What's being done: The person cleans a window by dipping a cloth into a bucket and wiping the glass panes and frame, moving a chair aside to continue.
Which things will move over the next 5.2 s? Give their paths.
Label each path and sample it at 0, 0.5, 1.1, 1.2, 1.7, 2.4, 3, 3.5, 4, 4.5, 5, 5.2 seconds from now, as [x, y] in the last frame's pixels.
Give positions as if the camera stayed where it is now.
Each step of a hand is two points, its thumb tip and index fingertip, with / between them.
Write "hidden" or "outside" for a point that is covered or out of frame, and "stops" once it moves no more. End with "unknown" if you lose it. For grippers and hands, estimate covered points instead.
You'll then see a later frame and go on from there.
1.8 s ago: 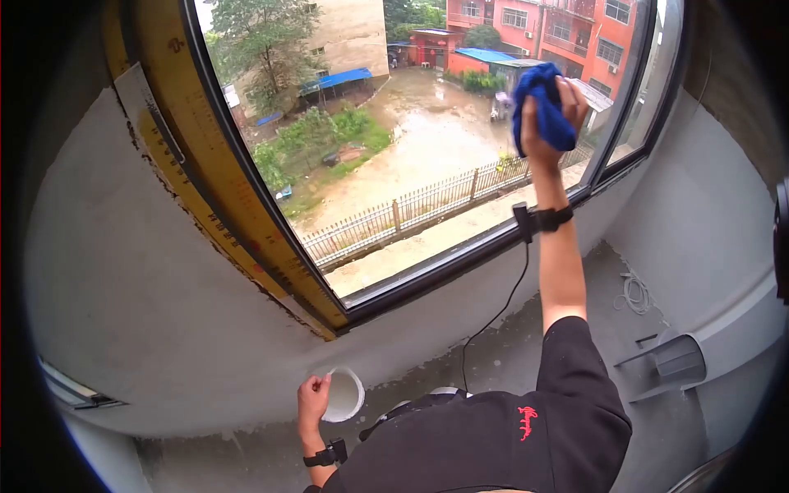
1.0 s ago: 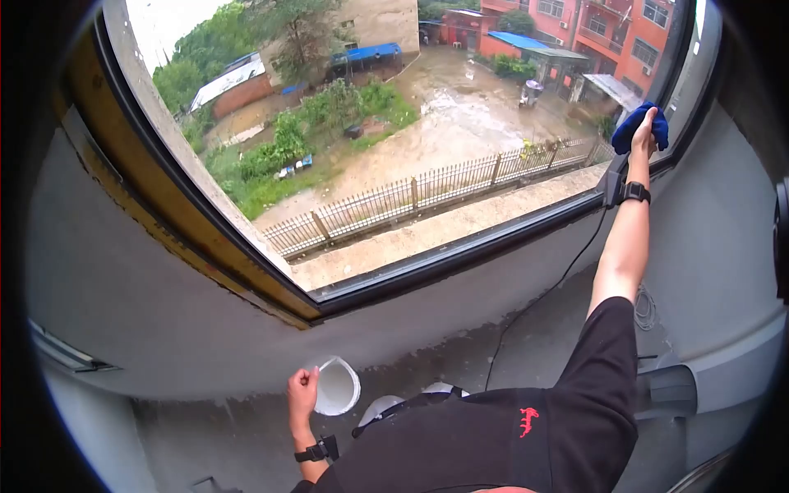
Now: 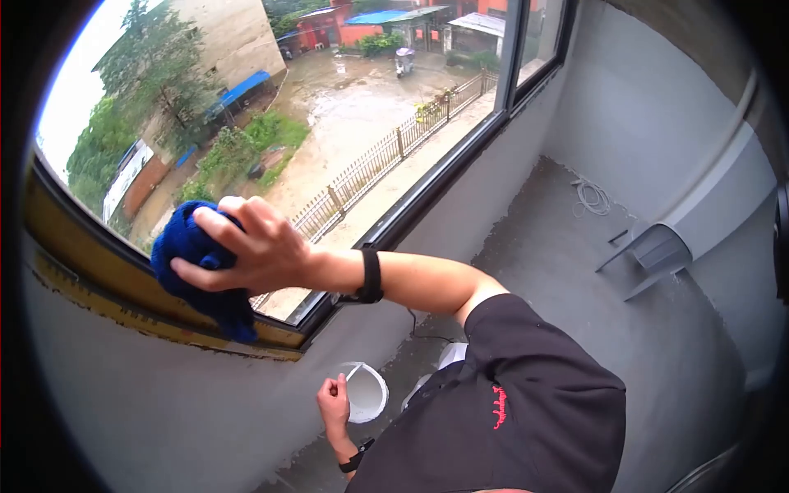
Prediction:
blue cloth: [201, 265] [481, 21] [512, 12] outside [141, 138] outside outside outside [135, 213] [290, 301] [348, 227] [400, 181]
small white bucket: [360, 393] [374, 365] [391, 359] [391, 367] [381, 404] [379, 375] [383, 372] [369, 402] [367, 401] [384, 412] [382, 387] [387, 375]
left hand: [341, 375]/[339, 392] [350, 349]/[351, 366] [365, 352]/[369, 370] [367, 357]/[370, 375] [361, 398]/[361, 404] [363, 364]/[362, 379] [371, 354]/[372, 368] [358, 378]/[361, 393] [360, 387]/[363, 401] [375, 395]/[376, 409] [377, 378]/[376, 393] [379, 369]/[375, 385]
right hand: [211, 270]/[182, 266] [461, 20]/outside [502, 1]/outside outside [107, 176]/[87, 131] outside outside/[534, 5] outside [122, 198]/[85, 148] [296, 302]/[273, 301] [354, 220]/[339, 223] [400, 176]/[392, 169]

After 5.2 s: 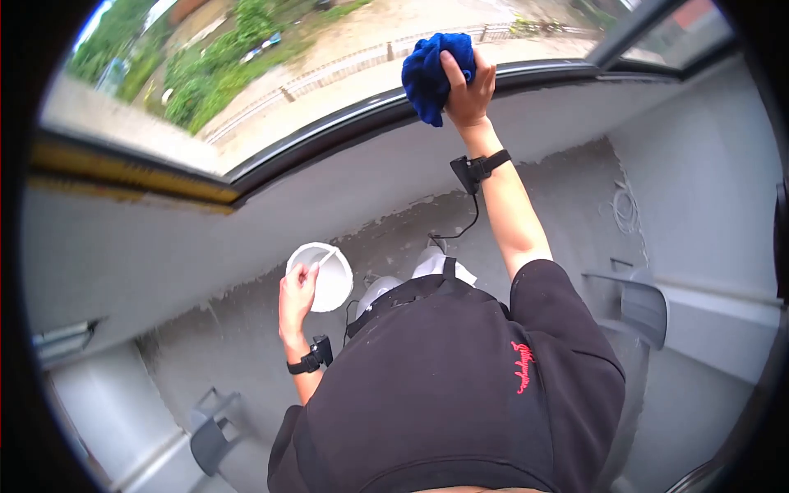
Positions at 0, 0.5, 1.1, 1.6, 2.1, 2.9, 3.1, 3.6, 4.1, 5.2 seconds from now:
blue cloth: [436, 74] [596, 63] [608, 47] outside [178, 184] [668, 28] [667, 37] outside [116, 153] hidden
small white bucket: [320, 277] [339, 273] [327, 281] [314, 280] [312, 287] [338, 251] [344, 247] [340, 254] [310, 283] [351, 247]
left hand: [314, 268]/[304, 282] [328, 267]/[314, 281] [323, 269]/[310, 281] [308, 271]/[298, 284] [306, 270]/[298, 284] [330, 238]/[318, 253] [336, 230]/[324, 245] [332, 239]/[321, 254] [304, 267]/[296, 282] [344, 229]/[332, 241]
right hand: [441, 68]/[431, 56] [588, 47]/[623, 60] [605, 26]/[637, 38] [279, 8]/outside [173, 196]/[142, 215] [663, 12]/[685, 22] [661, 22]/[682, 31] unknown

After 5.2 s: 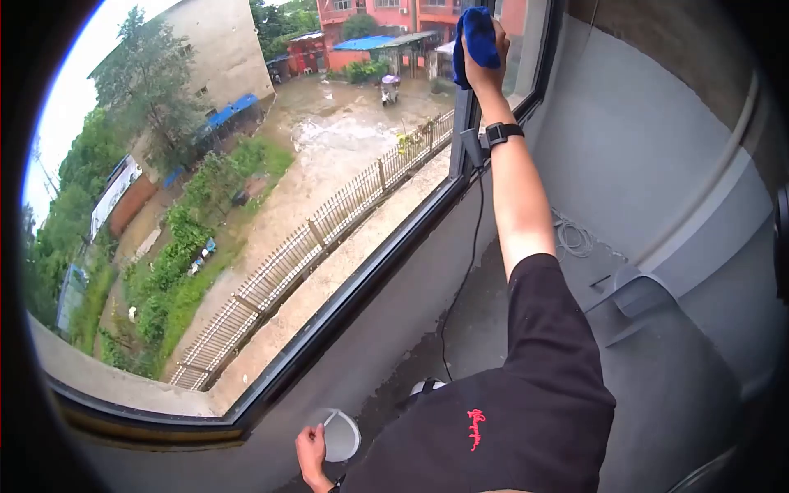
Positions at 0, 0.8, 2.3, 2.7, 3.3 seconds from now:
blue cloth: [476, 44] [57, 285] outside outside [95, 412]
small white bucket: [333, 436] [323, 457] [330, 436] [330, 440] [331, 469]
left hand: [320, 426]/[316, 437] [311, 447]/[308, 450] [319, 424]/[314, 428] [317, 431]/[313, 435] [168, 389]/[161, 394]

